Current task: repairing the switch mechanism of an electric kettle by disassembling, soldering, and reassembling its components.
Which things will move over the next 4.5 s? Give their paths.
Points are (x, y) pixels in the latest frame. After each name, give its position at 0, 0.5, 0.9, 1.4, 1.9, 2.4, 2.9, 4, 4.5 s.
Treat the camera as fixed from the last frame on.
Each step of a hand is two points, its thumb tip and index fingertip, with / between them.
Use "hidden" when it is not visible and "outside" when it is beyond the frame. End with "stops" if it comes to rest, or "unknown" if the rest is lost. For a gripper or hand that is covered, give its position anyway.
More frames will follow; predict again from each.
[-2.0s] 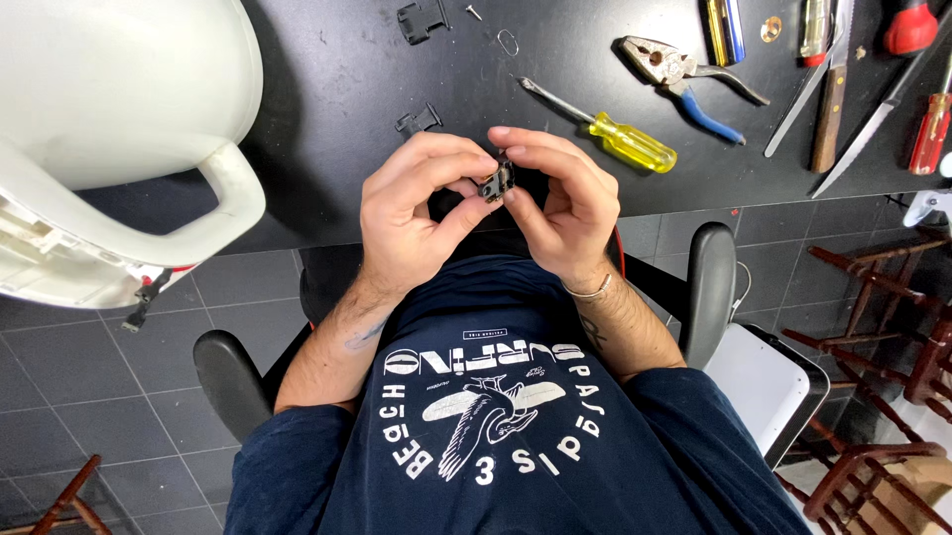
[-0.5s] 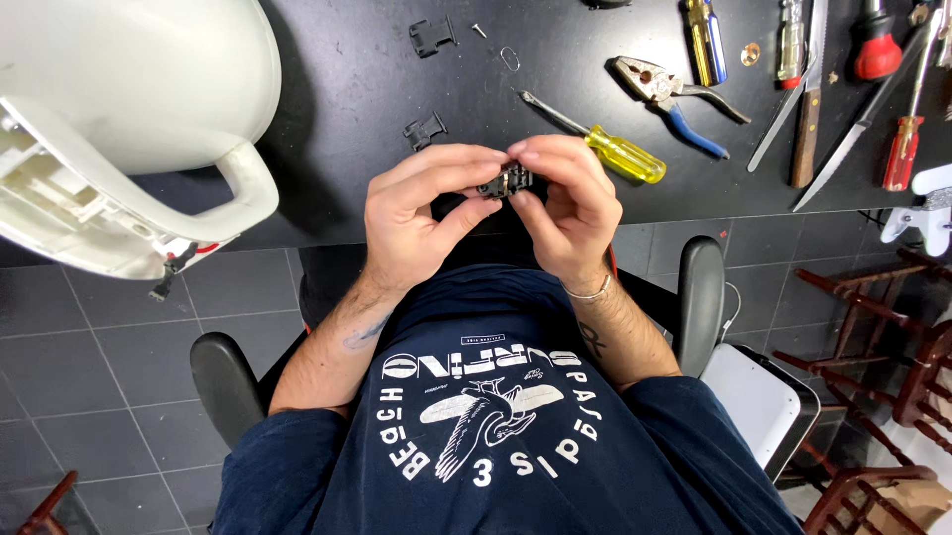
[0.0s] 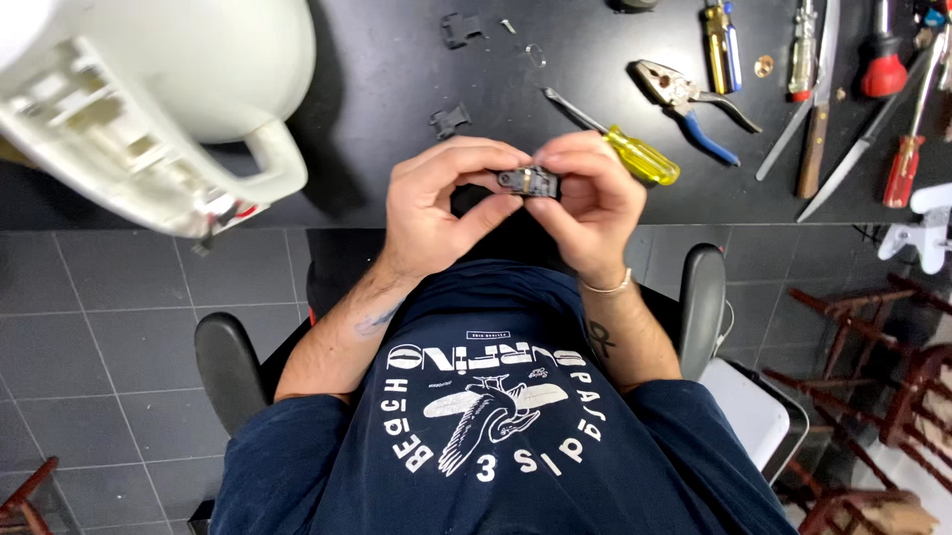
black switch body with copper contacts: (528, 183) (521, 189) (379, 107) (330, 108) (301, 128) (291, 138) (273, 157) (300, 135) (292, 138)
left hand: (529, 193)/(522, 158) (333, 276)/(281, 278) (200, 215)/(169, 238) (198, 225)/(203, 237) (183, 220)/(184, 236) (200, 205)/(171, 224) (173, 218)/(177, 244) (124, 243)/(153, 279) (114, 227)/(148, 247)
right hand: (528, 197)/(547, 162) (488, 252)/(513, 191) (301, 218)/(285, 186) (225, 226)/(198, 218) (184, 243)/(167, 255) (181, 260)/(165, 271) (153, 252)/(132, 285) (198, 229)/(198, 252) (204, 218)/(195, 244)

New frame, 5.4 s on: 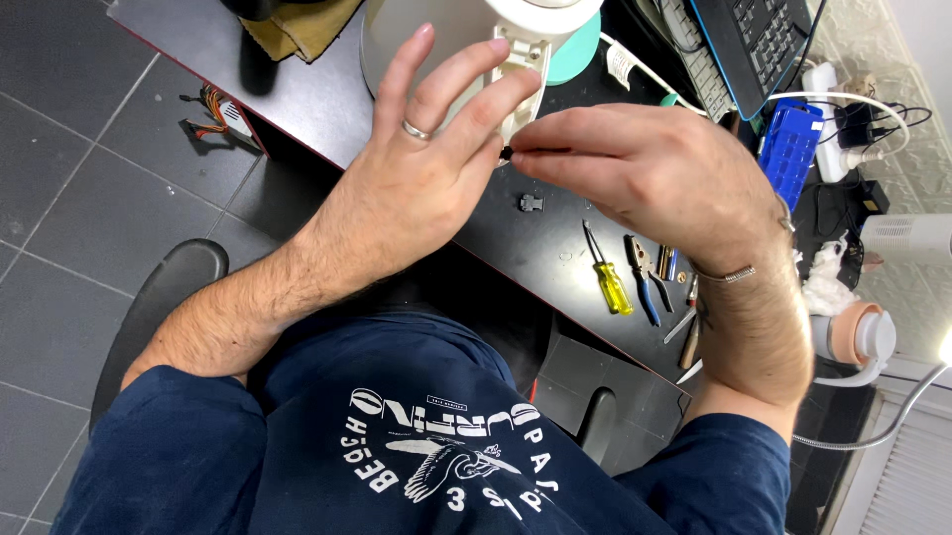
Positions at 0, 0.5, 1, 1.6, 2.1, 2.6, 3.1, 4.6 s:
white electric kettle: (461, 30) (461, 30) (461, 30) (475, 55) (451, 59) (450, 35) (510, 31) (557, 36)
black switch body with copper contacts: (506, 152) (503, 155) (498, 156) (501, 149) (428, 116) (394, 89) outside hidden
left hand: (508, 119)/(509, 114) (502, 169)/(484, 149) (511, 158)/(491, 158) (491, 177)/(455, 122) (437, 143)/(426, 127) (429, 125)/(424, 123) (483, 62)/(485, 43) outside
right hand: (553, 161)/(521, 154) (544, 153)/(519, 160) (541, 156)/(512, 161) (588, 241)/(643, 171) (522, 219)/(532, 178) (506, 269)/(511, 243) (514, 279)/(517, 258) (514, 279)/(520, 263)

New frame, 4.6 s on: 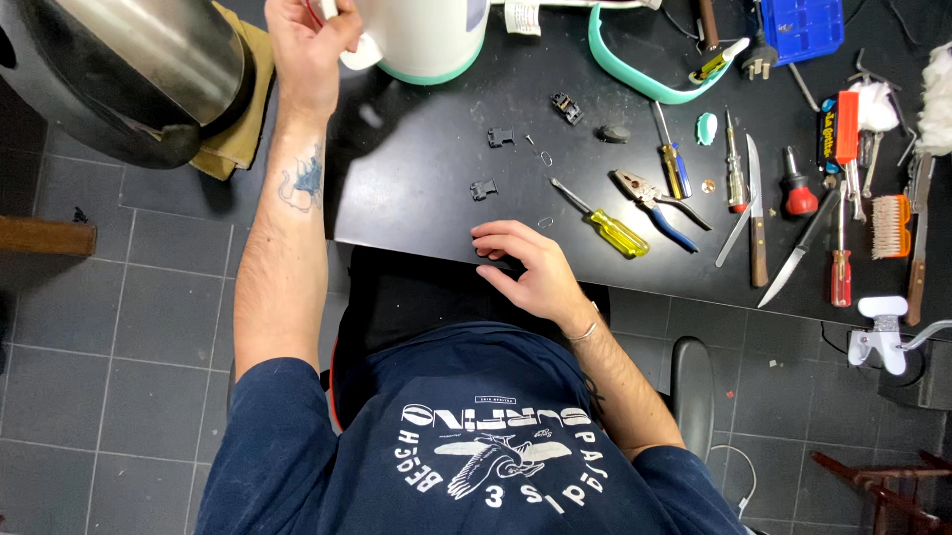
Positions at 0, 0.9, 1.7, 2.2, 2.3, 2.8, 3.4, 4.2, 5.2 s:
white electric kettle: (416, 30) (414, 33) (416, 26) (365, 50) (343, 71) (289, 141) (308, 141) (311, 132) (311, 132)
black switch body with copper contacts: hidden hidden hidden (205, 23) (199, 76) (220, 221) (285, 222) (284, 210) (303, 247)
left hand: (359, 18)/(349, 17) outside/(335, 21) outside/(325, 15) (292, 38)/(294, 41) (283, 81)/(289, 96) (281, 199)/(269, 189) (314, 197)/(310, 218) (301, 228)/(270, 183) (327, 257)/(279, 225)
right hand: (479, 266)/(473, 250) (476, 265)/(472, 250) (478, 265)/(474, 250) (479, 266)/(476, 251) (480, 266)/(478, 254) (479, 273)/(473, 255) (474, 270)/(471, 256) (331, 216)/(322, 199) (349, 244)/(341, 219)

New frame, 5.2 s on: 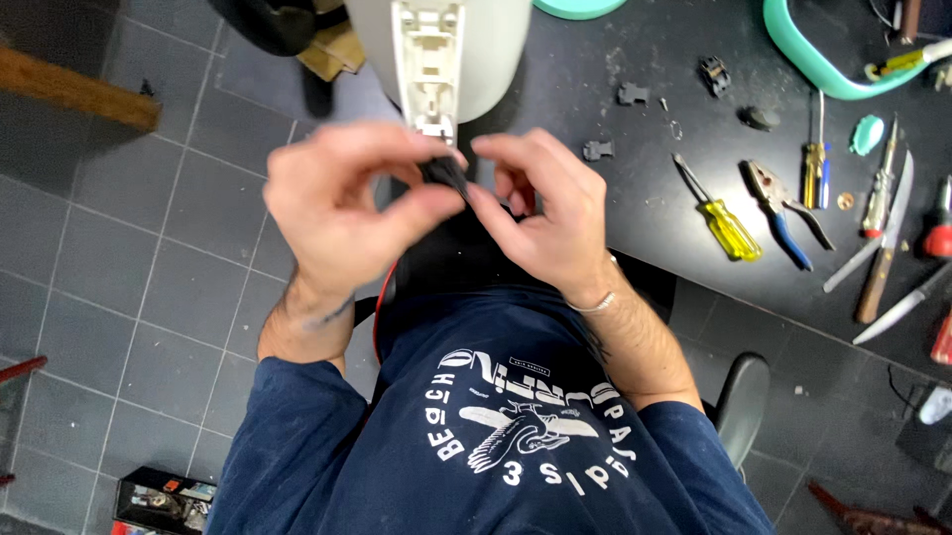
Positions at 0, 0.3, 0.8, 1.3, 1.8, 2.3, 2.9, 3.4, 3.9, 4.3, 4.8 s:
black switch body with copper contacts: (445, 172) (574, 215) (573, 138) (562, 131) (568, 135) (618, 168) (622, 166) (620, 166) (622, 165) (617, 161) (610, 160)
black plastic switch rocker piece: (598, 150) (598, 150) (598, 150) (598, 150) (604, 139) (691, 181) (705, 187) (704, 189) (697, 185) (627, 173) (613, 168)
left hand: (463, 189)/(423, 141) (585, 229)/(586, 191) (569, 123)/(580, 131) (570, 141)/(573, 115) (572, 143)/(580, 110) (607, 180)/(629, 142) (608, 179)/(629, 139) (606, 180)/(628, 137) stops
right hand: (471, 178)/(476, 149) (579, 219)/(581, 223) (633, 222)/(636, 223) (641, 184)/(647, 174) (622, 130)/(621, 123) (716, 183)/(703, 181) (736, 187)/(715, 185) (731, 190)/(714, 188) (714, 188)/(708, 186) (646, 168)/(648, 160) (631, 161)/(627, 156)

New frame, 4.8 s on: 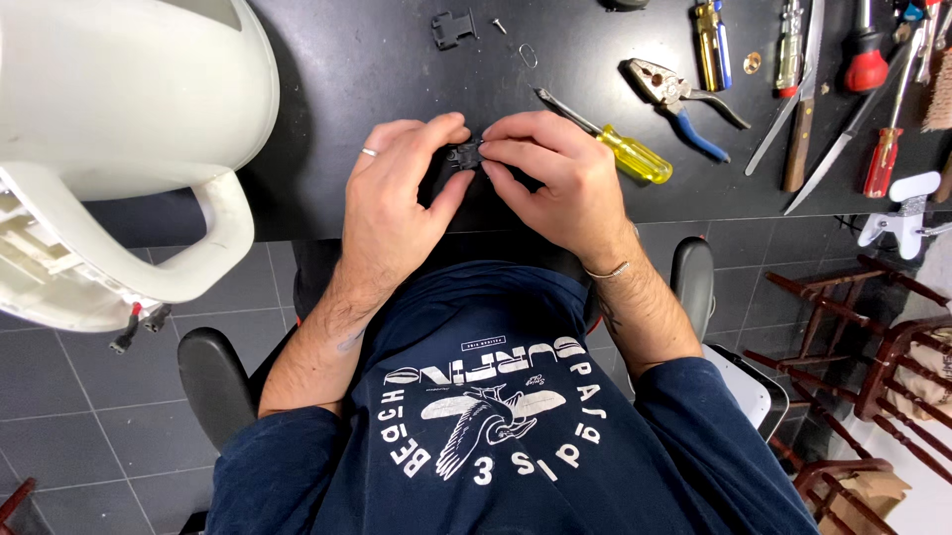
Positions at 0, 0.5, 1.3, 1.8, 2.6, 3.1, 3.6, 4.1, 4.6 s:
black switch body with copper contacts: (460, 156) (479, 151) (486, 153) (484, 152) (469, 151) stops
left hand: (466, 169)/(463, 118) (463, 155)/(470, 149) (482, 153)/(479, 145) (478, 156)/(481, 144) (472, 163)/(472, 102) (477, 157)/(474, 138) (478, 163)/(476, 137) (477, 159)/(475, 138) (462, 144)/(477, 139)
right hand: (485, 150)/(476, 151) (497, 160)/(500, 126) (497, 154)/(496, 133) (496, 154)/(495, 147) (497, 153)/(498, 146) (497, 153)/(497, 148) (495, 153)/(496, 151) (498, 153)/(497, 140) (496, 151)/(491, 152)

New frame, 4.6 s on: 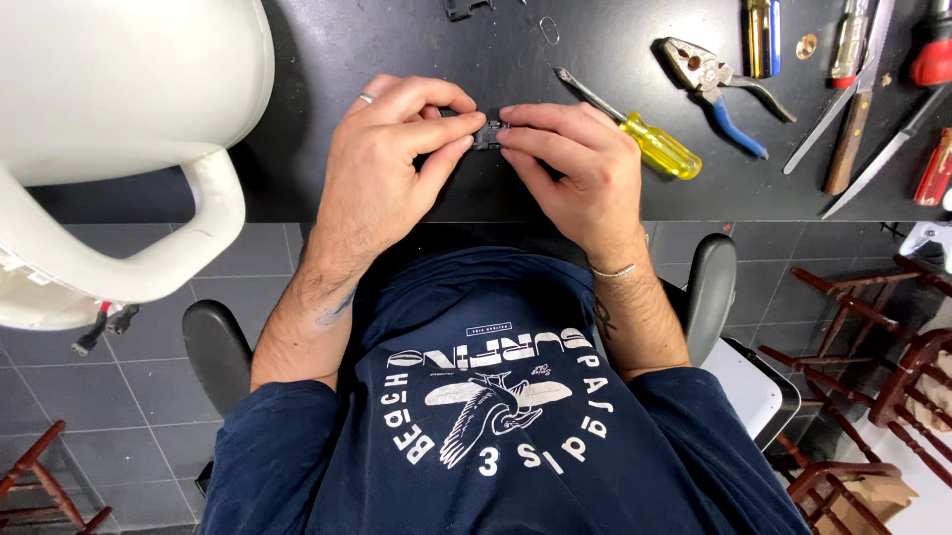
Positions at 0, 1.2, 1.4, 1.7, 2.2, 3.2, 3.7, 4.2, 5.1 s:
black switch body with copper contacts: (483, 137) (499, 147) (505, 166) (511, 185) (514, 196) (512, 187) (510, 208) (512, 207) (470, 155)
black plastic switch rocker piece: (494, 135) (515, 143) (523, 164) (529, 181) (532, 196) (527, 186) (528, 210) (527, 207) (488, 155)
left hand: (469, 126)/(485, 122) (494, 152)/(501, 128) (503, 173)/(509, 149) (513, 191)/(513, 167) (511, 200)/(515, 173) (504, 196)/(505, 181) (506, 214)/(497, 171) (495, 209)/(503, 192) (453, 153)/(456, 144)
right hand: (506, 135)/(500, 137) (532, 145)/(530, 122) (541, 168)/(539, 143) (550, 189)/(546, 161) (551, 202)/(547, 179) (533, 200)/(546, 165) (525, 199)/(558, 196) (521, 201)/(548, 196) (485, 161)/(491, 131)

